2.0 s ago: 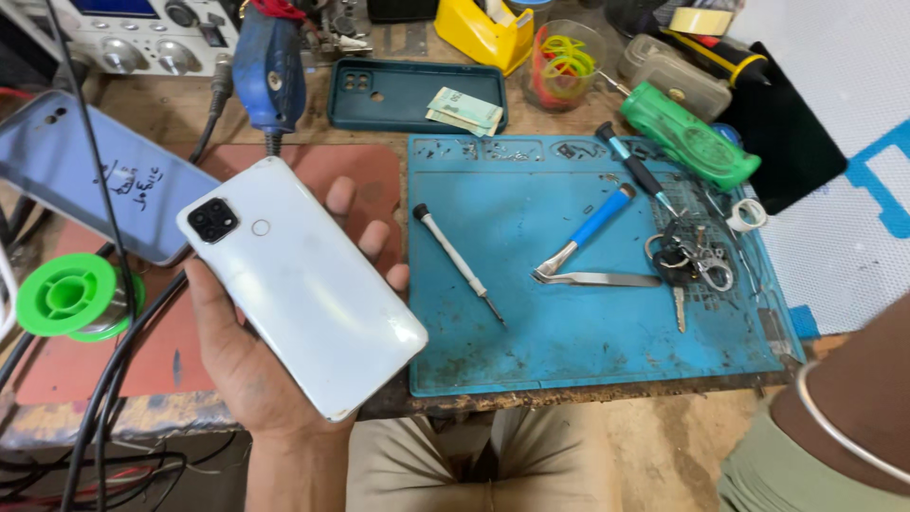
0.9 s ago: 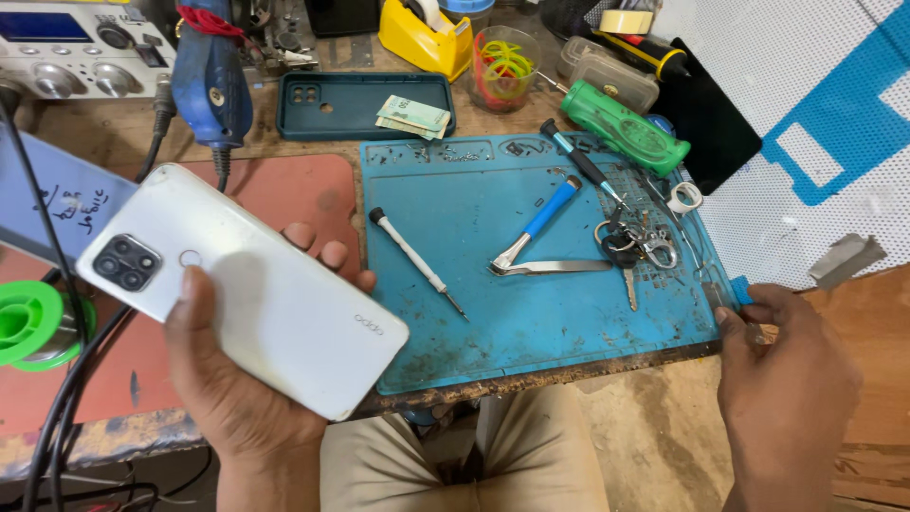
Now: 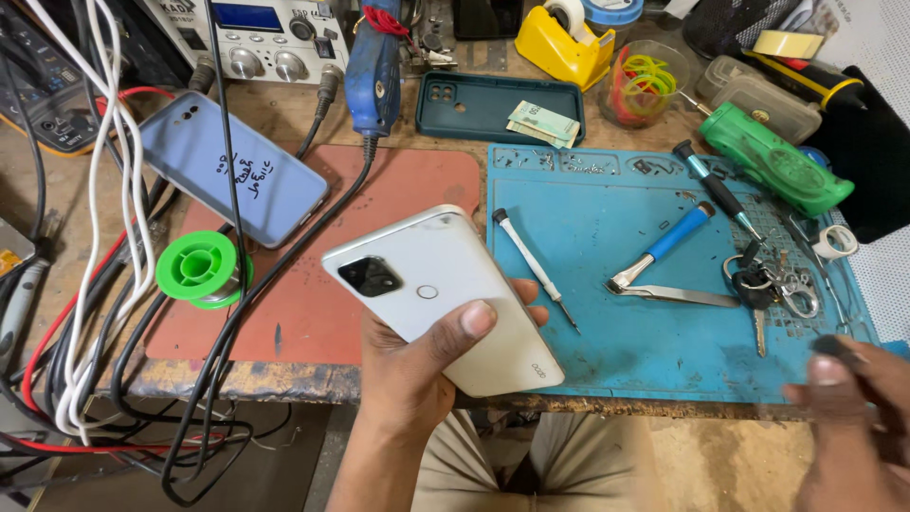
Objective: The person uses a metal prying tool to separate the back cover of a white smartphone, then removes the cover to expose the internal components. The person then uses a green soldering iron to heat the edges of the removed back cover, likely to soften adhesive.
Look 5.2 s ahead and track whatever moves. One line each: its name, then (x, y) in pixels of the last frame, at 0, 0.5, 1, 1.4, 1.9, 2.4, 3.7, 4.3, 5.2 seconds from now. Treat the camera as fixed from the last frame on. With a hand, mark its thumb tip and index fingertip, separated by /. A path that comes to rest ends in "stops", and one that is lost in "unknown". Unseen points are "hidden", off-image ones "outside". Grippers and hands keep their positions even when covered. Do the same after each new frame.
white smartphone: (444, 302) (428, 291) (436, 285) (452, 290) (479, 281) (491, 288) (506, 298) (513, 294) (520, 288)
white phone back cover: (444, 302) (428, 291) (436, 285) (452, 290) (479, 281) (491, 288) (506, 298) (513, 294) (520, 288)
flat metal prying tool: (836, 351) (549, 334) (553, 344) (564, 361) (575, 344) (576, 355) (582, 369) stops
left hand: (475, 308)/(470, 244) (440, 284)/(451, 249) (463, 282)/(473, 251) (480, 292)/(492, 263) (520, 284)/(521, 256) (528, 298)/(526, 266) (537, 301)/(527, 265) (545, 298)/(532, 260) (551, 293)/(535, 252)
right hand: (838, 355)/(845, 331) (559, 350)/(575, 314) (558, 363)/(570, 331) (582, 377)/(574, 345) (590, 361)/(584, 319) (592, 375)/(576, 323) (598, 401)/(584, 352) (602, 383)/(577, 362) (603, 381)/(585, 402)

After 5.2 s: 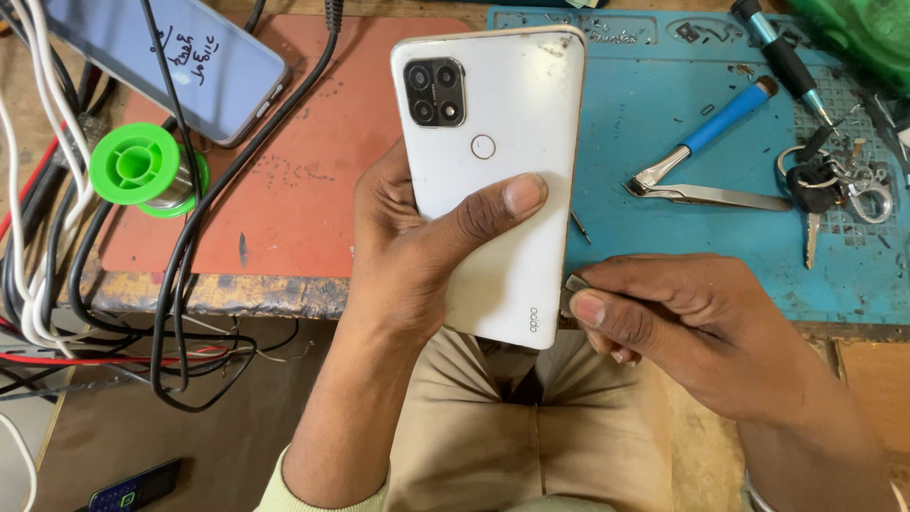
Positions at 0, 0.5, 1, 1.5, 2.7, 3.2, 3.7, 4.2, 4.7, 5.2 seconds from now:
white smartphone: (492, 189) (488, 178) (485, 176) (491, 183) (497, 176) (495, 177) (466, 166) (447, 160) (423, 159) (420, 137)
white phone back cover: (492, 189) (488, 178) (485, 176) (491, 183) (497, 176) (495, 177) (466, 166) (447, 160) (423, 159) (420, 137)
flat metal prying tool: (576, 284) (584, 279) (584, 298) (575, 300) (575, 316) (577, 319) (584, 301) (591, 292) (584, 285) (636, 256)
left hand: (528, 194)/(514, 143) (524, 183)/(513, 138) (519, 182)/(510, 142) (527, 186)/(518, 140) (529, 178)/(515, 130) (523, 173)/(508, 131) (496, 149)/(488, 122) (463, 144)/(449, 109) (426, 134)/(412, 100) (432, 154)/(336, 73)
right hand: (596, 302)/(574, 324) (592, 308)/(587, 287) (584, 318)/(584, 301) (581, 320)/(573, 324) (574, 347)/(578, 315) (571, 349)/(577, 319) (575, 327)/(574, 350) (574, 318)/(581, 310) (560, 309)/(557, 302) (576, 250)/(617, 249)

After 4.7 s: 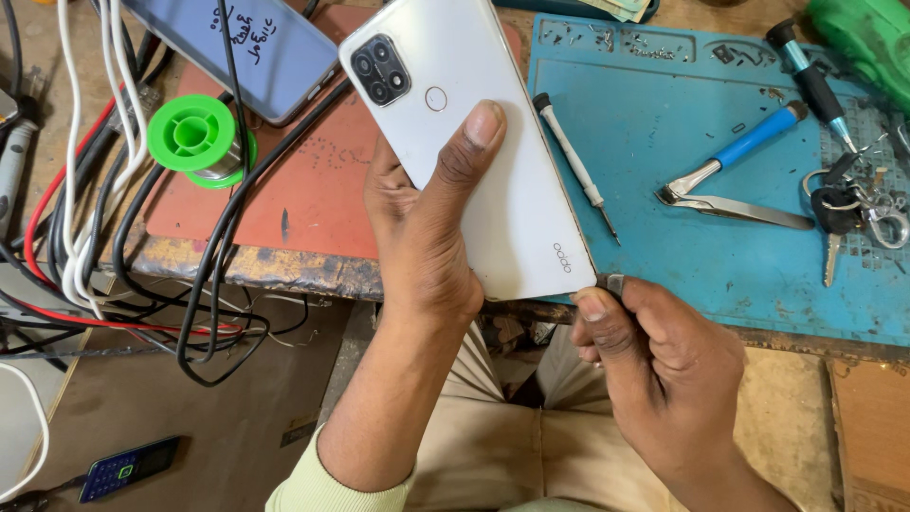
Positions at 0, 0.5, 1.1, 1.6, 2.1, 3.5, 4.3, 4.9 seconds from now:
white smartphone: (476, 149) (477, 129) (450, 194) (445, 194) (456, 186) (448, 188) (452, 178) (569, 136)
white phone back cover: (476, 149) (477, 129) (426, 189) (433, 193) (448, 185) (429, 183) (436, 177) (576, 170)
flat metal prying tool: (611, 284) (670, 257) (610, 272) (611, 269) (635, 273) (578, 282) (652, 266) (748, 190)
left hand: (489, 124)/(467, 95) (498, 142)/(398, 64) (524, 263)/(575, 217) (539, 295)/(575, 229) (555, 299)/(579, 228) (527, 269)/(565, 245) (583, 303)/(560, 224) (615, 213)/(526, 89)
right hand: (588, 306)/(583, 300) (612, 248)/(650, 250) (572, 258)/(595, 244) (589, 262)/(610, 248) (621, 284)/(628, 248) (581, 307)/(594, 276) (654, 275)/(652, 253) (764, 217)/(772, 224)

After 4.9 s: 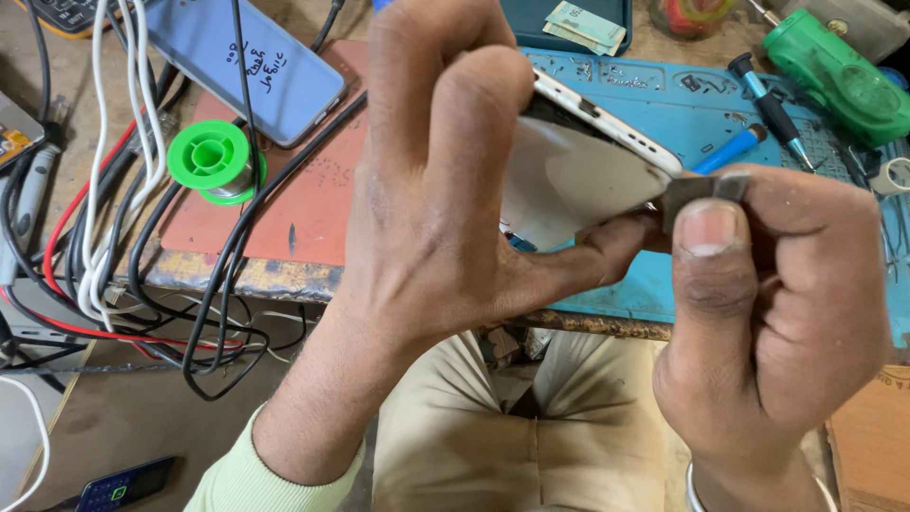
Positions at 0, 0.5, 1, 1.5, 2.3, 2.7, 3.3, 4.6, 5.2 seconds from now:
white smartphone: (547, 149) (593, 123) (593, 118) (594, 111) (585, 102) (587, 125) (594, 125) (482, 151) (521, 116)
white phone back cover: (555, 178) (609, 143) (614, 137) (604, 137) (588, 131) (576, 165) (559, 184) (500, 130) (556, 92)
flat metal prying tool: (702, 195) (723, 112) (667, 58) (665, 56) (682, 61) (689, 167) (613, 178) hidden hidden
left hand: (590, 216)/(510, 110) (574, 171)/(593, 92) (612, 172)/(611, 83) (616, 156)/(591, 88) (608, 145)/(582, 74) (586, 198)/(578, 85) (578, 207)/(588, 90) (433, 141)/(516, 71) (485, 100)/(488, 119)
right hand: (715, 216)/(725, 225) (732, 140)/(737, 132) (702, 72)/(680, 30) (711, 28)/(693, 57) (715, 96)/(707, 57) (706, 176)/(723, 163) (643, 185)/(668, 173) (478, 195)/(567, 84) (517, 150)/(566, 96)

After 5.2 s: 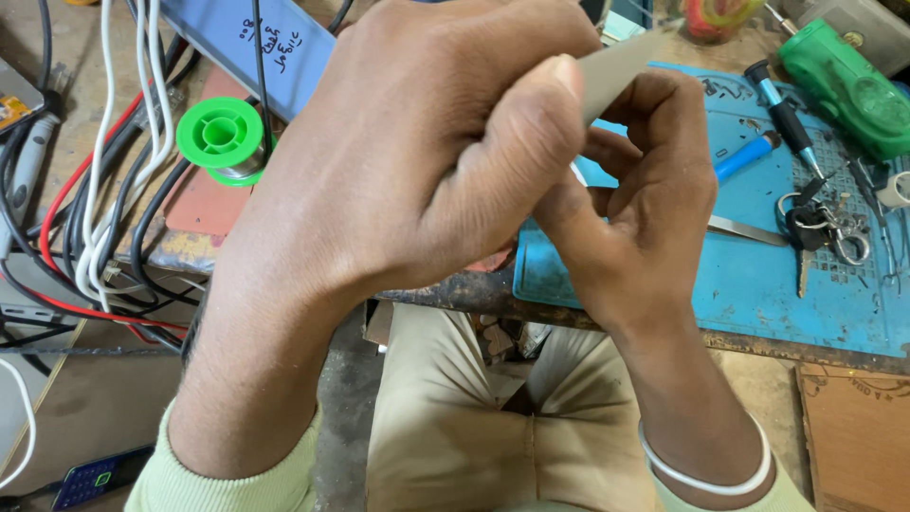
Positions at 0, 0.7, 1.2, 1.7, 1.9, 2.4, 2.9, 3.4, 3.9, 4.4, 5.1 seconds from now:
white smartphone: (569, 107) (570, 88) (591, 109) (575, 109) (579, 111) (552, 127) (553, 122) (546, 122) (543, 129) (467, 140) (532, 205)
white phone back cover: (597, 85) (574, 151) (599, 165) (588, 171) (610, 180) (649, 223) (646, 218) (642, 224) (648, 230) (497, 126) (538, 159)
left hand: (540, 87)/(527, 110) (489, 86)/(577, 108) (540, 113)/(617, 112) (575, 143)/(632, 56) (576, 148)/(626, 60) (534, 86)/(614, 59) (538, 64)/(616, 51) (536, 43)/(621, 50) (524, 35)/(627, 53) (417, 52)/(531, 62) (438, 161)/(459, 107)
right hand: (546, 145)/(597, 92) (565, 197)/(560, 147) (597, 191)/(584, 156) (551, 201)/(597, 168) (545, 207)/(581, 185) (566, 235)/(592, 211) (571, 245)/(599, 222) (588, 247)/(605, 225) (603, 254)/(622, 232) (589, 222)/(651, 98) (621, 247)/(750, 118)

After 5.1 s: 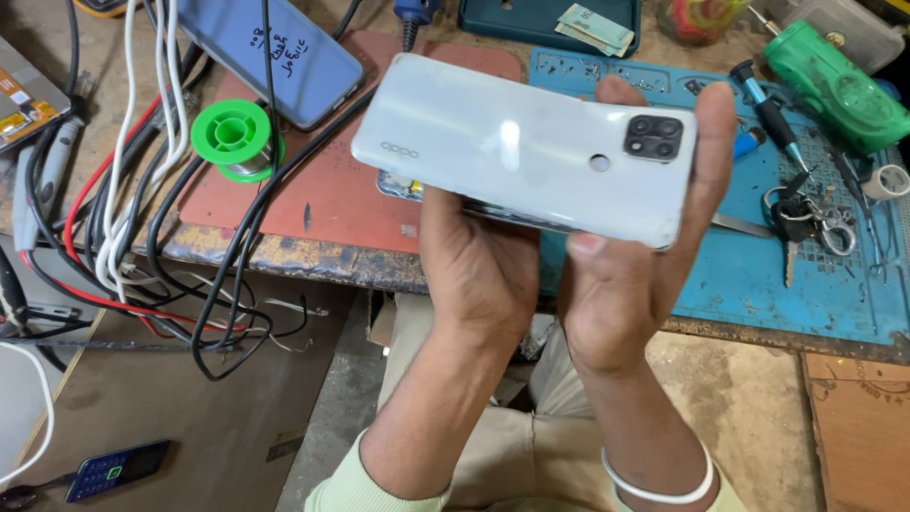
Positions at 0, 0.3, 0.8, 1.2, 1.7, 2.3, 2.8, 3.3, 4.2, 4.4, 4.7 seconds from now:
white smartphone: (519, 192) (674, 229) (621, 220) (509, 244) (518, 252) (511, 255) (524, 254) (526, 263) (507, 184) (520, 198) (508, 219)
white phone back cover: (523, 149) (669, 164) (615, 184) (523, 230) (536, 238) (527, 241) (544, 253) (546, 263) (520, 183) (532, 201) (519, 221)
left hand: (431, 153)/(452, 104) (543, 232)/(390, 125) (631, 316)/(568, 28) (532, 274)/(560, 86) (540, 285)/(570, 122) (512, 292)/(570, 128) (529, 310)/(598, 139) (533, 326)/(604, 139) (410, 164)/(469, 84) (404, 177)/(484, 97) (372, 167)/(476, 118)
right hand: (599, 227)/(716, 106) (794, 199)/(852, 70) (726, 202)/(688, 87) (569, 230)/(598, 152) (603, 246)/(613, 186) (608, 235)/(601, 184) (625, 235)/(615, 183) (626, 225)/(619, 189) (510, 27)/(510, 31) (490, 140)/(518, 120) (462, 152)/(485, 158)

